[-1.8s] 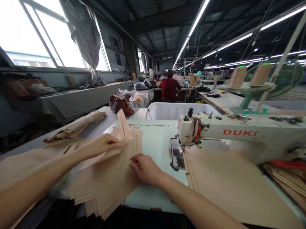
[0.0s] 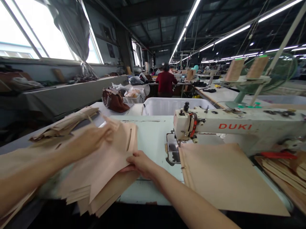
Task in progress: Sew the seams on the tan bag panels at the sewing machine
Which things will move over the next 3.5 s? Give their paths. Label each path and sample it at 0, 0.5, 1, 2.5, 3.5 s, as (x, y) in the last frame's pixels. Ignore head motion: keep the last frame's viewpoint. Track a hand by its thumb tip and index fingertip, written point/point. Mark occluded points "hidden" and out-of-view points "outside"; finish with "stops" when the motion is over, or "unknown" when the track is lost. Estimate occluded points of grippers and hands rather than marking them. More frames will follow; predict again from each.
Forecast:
stack of tan fabric panels: (106, 162) (105, 168) (104, 161) (103, 154) hidden
left hand: (105, 130)/(108, 129) (115, 153)/(120, 153) (121, 163)/(125, 154) (118, 139)/(122, 140) unknown
right hand: (125, 161)/(121, 159) (133, 170)/(130, 167) (134, 179)/(134, 178) (136, 177)/(135, 178) (122, 192)/(124, 177)

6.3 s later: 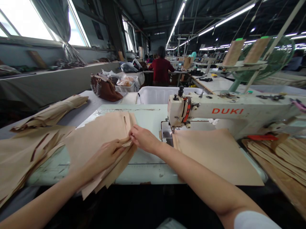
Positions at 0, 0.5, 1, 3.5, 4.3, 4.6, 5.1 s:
stack of tan fabric panels: (101, 144) (94, 118) (87, 94) hidden (117, 123) stops
tan fabric panel with slot: hidden hidden (121, 142) (121, 142) (142, 148) (145, 147) (171, 159)
tan fabric panel with zipper: (213, 155) (213, 155) (213, 155) (213, 155) (214, 158) (209, 158) (215, 163)
right hand: (132, 138)/(130, 138) (128, 162)/(128, 161) (132, 166)/(130, 160) (142, 158)/(142, 159) (181, 142)/(177, 141) (177, 142)/(172, 135) (180, 153)/(173, 144)

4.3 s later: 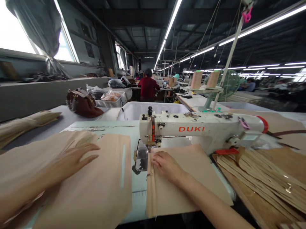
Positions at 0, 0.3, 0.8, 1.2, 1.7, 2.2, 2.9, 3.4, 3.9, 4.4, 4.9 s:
tan fabric panel with slot: (91, 181) (104, 177) (119, 193) (121, 189) (118, 189) (116, 190) (121, 171) (123, 163) (124, 160) (131, 156) (112, 219)
tan fabric panel with zipper: (185, 179) (183, 179) (186, 185) (190, 183) (189, 185) (189, 185) (187, 177) (185, 172) (182, 168) (183, 172) (189, 179)
left hand: (104, 150)/(104, 145) (125, 139)/(123, 136) (145, 158)/(145, 154) (145, 173)/(151, 161) (146, 169)/(147, 161) (147, 176)/(152, 163) (149, 177)/(153, 158) (148, 172)/(151, 155) (147, 172)/(151, 154) unknown
right hand: (153, 163)/(150, 162) (151, 163)/(147, 155) (151, 177)/(145, 166) (152, 182)/(145, 167) (152, 183)/(145, 169) (153, 182)/(144, 169) (153, 166)/(147, 158) (153, 160)/(149, 154) (154, 161)/(148, 153) (157, 172)/(154, 160) outside

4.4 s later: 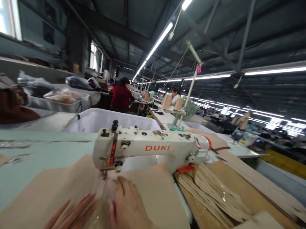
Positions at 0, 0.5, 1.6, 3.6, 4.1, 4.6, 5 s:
tan fabric panel with slot: (62, 197) outside outside outside outside (45, 215) (46, 217)
tan fabric panel with zipper: (146, 200) (150, 217) (143, 223) (147, 211) (143, 198) (144, 183) (146, 179)
right hand: (110, 209)/(110, 189) outside outside outside/(88, 227) (109, 213)/(92, 207) (116, 192)/(99, 189) (111, 178)/(107, 179)

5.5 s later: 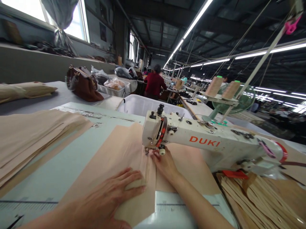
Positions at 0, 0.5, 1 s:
tan fabric panel with slot: (116, 170) (121, 159) (123, 155)
tan fabric panel with zipper: (185, 169) (183, 161) (182, 156)
left hand: outside/(147, 188) (132, 206)/(149, 173) (136, 188)/(150, 163)
right hand: (154, 153)/(150, 150) (155, 158)/(149, 153) (156, 160)/(149, 156)

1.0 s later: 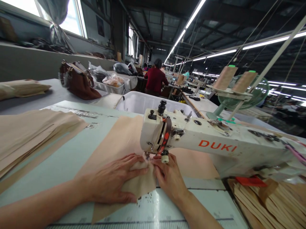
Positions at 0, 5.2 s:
tan fabric panel with slot: (120, 162) (173, 167)
left hand: (135, 202)/(150, 170) (140, 159)/(145, 160)

